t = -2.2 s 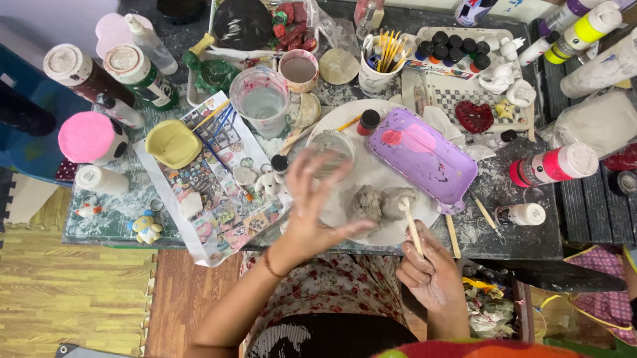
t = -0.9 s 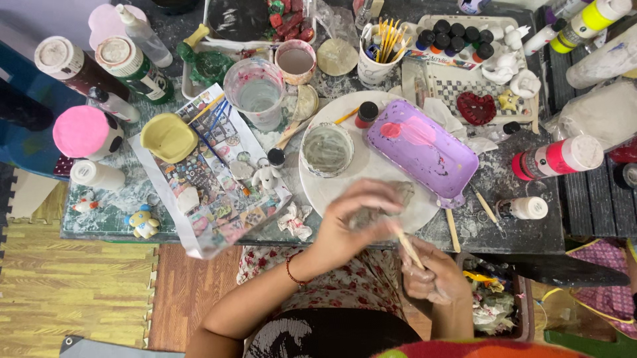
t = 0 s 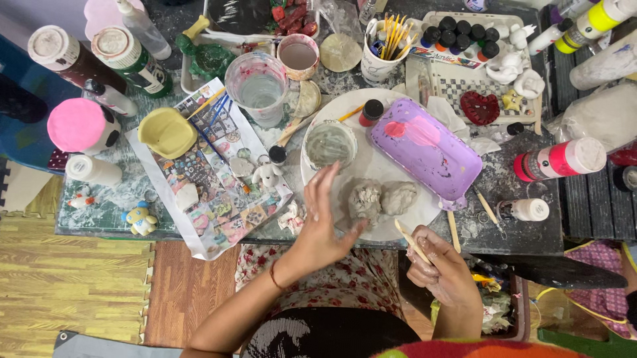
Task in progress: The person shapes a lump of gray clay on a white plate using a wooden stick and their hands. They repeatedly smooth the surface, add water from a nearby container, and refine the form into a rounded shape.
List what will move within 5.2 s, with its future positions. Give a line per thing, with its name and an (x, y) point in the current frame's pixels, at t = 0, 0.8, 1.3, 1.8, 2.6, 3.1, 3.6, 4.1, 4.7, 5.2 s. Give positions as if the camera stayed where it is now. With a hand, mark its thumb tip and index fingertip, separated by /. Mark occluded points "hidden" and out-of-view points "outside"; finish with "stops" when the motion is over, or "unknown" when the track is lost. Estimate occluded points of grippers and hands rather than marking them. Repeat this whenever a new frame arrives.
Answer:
flat wooden stick: (412, 244) (430, 195) (388, 190) (383, 192) (369, 196) (379, 182) (357, 217) (336, 214) (357, 217) (334, 233)
blue and white clay-smeared cup: (330, 146) (326, 149) (330, 189) (322, 191) (327, 199) (327, 196) (327, 197) (322, 194) (323, 201) (325, 205)
left hand: (364, 224)/(334, 167) (343, 180)/(305, 116) (341, 214)/(329, 167) (324, 206)/(329, 185) (332, 227)/(320, 175) (335, 219)/(322, 169) (330, 217)/(325, 176) (320, 212)/(322, 179) (319, 214)/(325, 190) (334, 212)/(315, 216)
right hand: (426, 238)/(417, 254) (436, 224)/(433, 217) (400, 206)/(385, 187) (398, 207)/(376, 182) (397, 229)/(377, 199) (397, 223)/(382, 191) (389, 240)/(361, 210) (373, 244)/(358, 217) (378, 239)/(357, 211) (358, 244)/(349, 238)

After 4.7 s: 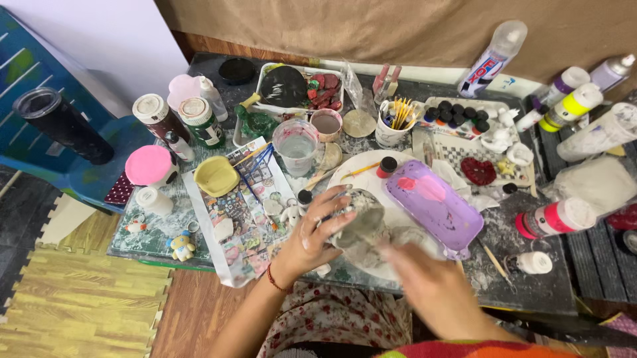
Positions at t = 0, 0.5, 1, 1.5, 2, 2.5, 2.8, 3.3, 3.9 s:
flat wooden stick: (379, 243) (358, 257) (389, 243) (374, 261) (376, 267) (428, 239) (412, 215) (394, 218) (407, 241)
blue and white clay-smeared cup: (357, 219) (357, 225) (359, 219) (359, 218) (367, 219) (365, 223) (365, 239) (369, 236) (369, 242)
left hand: (345, 241)/(357, 213) (358, 241)/(348, 234) (367, 229)/(370, 245) (358, 231)/(362, 238) (360, 237)/(369, 245) (357, 262)/(347, 184) (343, 271)/(360, 205) (360, 275)/(358, 196) (347, 266)/(369, 201)
right hand: (397, 263)/(380, 236) (379, 268)/(371, 262) (405, 268)/(396, 241) (394, 269)/(384, 257) (392, 282)/(385, 267) (444, 261)/(449, 244) (429, 237)/(430, 223) (410, 238)/(405, 225) (432, 259)/(428, 246)

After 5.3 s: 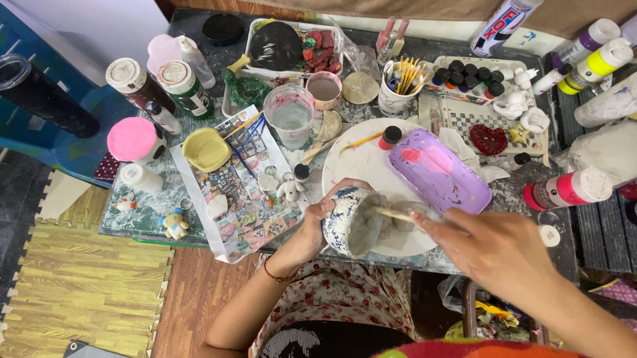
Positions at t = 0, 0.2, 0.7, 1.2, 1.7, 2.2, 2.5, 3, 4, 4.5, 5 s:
flat wooden stick: (397, 215) (393, 227) (409, 215) (383, 236) (401, 219) (392, 226) (356, 242) (417, 206) (400, 207) (396, 210) (377, 232)
blue and white clay-smeared cup: (352, 221) (352, 220) (363, 212) (359, 209) (343, 197) (347, 193) (354, 187) (361, 187) (358, 190) (355, 192) (361, 189)
left hand: (332, 200)/(367, 190) (330, 205)/(366, 186) (334, 189)/(365, 181) (353, 217)/(363, 176) (307, 172)/(347, 159) (305, 174)/(354, 168) (307, 179)/(357, 171) (327, 176)/(378, 181) (321, 185)/(365, 171) (313, 195)/(350, 173) (327, 196)/(334, 171)
right hand: (444, 241)/(416, 215) (426, 248)/(413, 227) (427, 233)/(406, 215) (400, 257)/(388, 236) (423, 239)/(419, 221) (407, 246)/(409, 233) (378, 263)/(375, 250) (424, 227)/(429, 213) (406, 230)/(411, 217) (398, 235)/(406, 222) (384, 244)/(387, 233)

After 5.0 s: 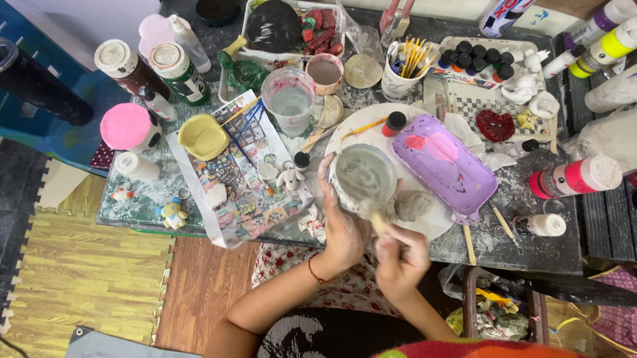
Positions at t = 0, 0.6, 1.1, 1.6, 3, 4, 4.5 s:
flat wooden stick: (379, 223) (395, 193) (386, 214) (374, 235) (397, 208) (372, 225) (410, 209)
blue and white clay-smeared cup: (363, 179) (357, 190) (358, 190) (359, 190) (360, 195) (362, 199) (367, 197)
left hand: (327, 187)/(335, 160) (330, 188)/(348, 164) (348, 201)/(360, 172) (344, 195)/(360, 170) (328, 172)/(363, 160) (336, 178)/(368, 167) (350, 188)/(377, 167)
right hand: (387, 236)/(390, 224) (415, 214)/(415, 201) (398, 232)/(398, 219) (393, 242)/(380, 236) (420, 240)/(422, 222) (405, 259)/(382, 224) (437, 238)/(413, 210)

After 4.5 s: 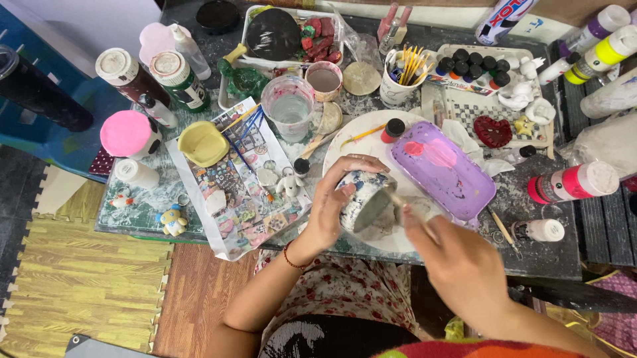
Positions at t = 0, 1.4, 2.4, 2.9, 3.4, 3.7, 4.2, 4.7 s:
flat wooden stick: (408, 211) (356, 228) (447, 219) (438, 228) (416, 242) (423, 253) (422, 256) (425, 250)
blue and white clay-smeared cup: (365, 201) (344, 201) (360, 148) (370, 164) stops
left hand: (348, 191)/(375, 170) (310, 209)/(336, 187) (373, 179)/(344, 120) (369, 186)/(344, 132) (427, 253)/(418, 178) (427, 247)/(417, 177) (427, 249)/(415, 186) (425, 238)/(421, 189)
right hand: (436, 240)/(411, 212) (375, 248)/(371, 236) (461, 241)/(458, 232) (451, 241)/(440, 239) (433, 255)/(424, 252) (437, 256)/(429, 258) (438, 261)/(426, 265) (440, 272)/(436, 254)

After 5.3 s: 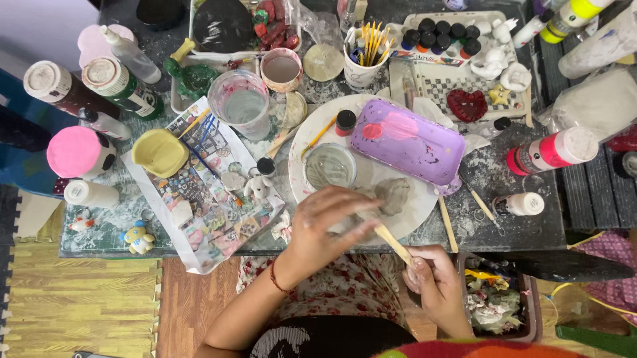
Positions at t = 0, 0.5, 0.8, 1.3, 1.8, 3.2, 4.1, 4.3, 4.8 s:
flat wooden stick: (392, 242) (402, 231) (404, 229) (414, 224) (400, 236) (425, 154) (417, 165) stops
smooth rounded gray clay lump: (393, 195) (393, 195) (393, 195) (393, 195) (393, 195) (393, 195) (419, 195) (404, 195) (325, 168)
left hand: (380, 222)/(379, 202) (369, 230)/(371, 213) (371, 234)/(372, 211) (377, 238)/(379, 219) (407, 240)/(404, 196) (363, 227)/(372, 202) (363, 228)/(361, 193) (366, 206)/(365, 169) (340, 207)/(308, 141)
right hand: (418, 263)/(407, 252) (421, 248)/(413, 242) (422, 246)/(413, 241) (426, 244)/(410, 233) (408, 245)/(396, 241) (441, 170)/(446, 163) (416, 192)/(419, 175) (417, 192)/(394, 183) (317, 187)/(321, 167)

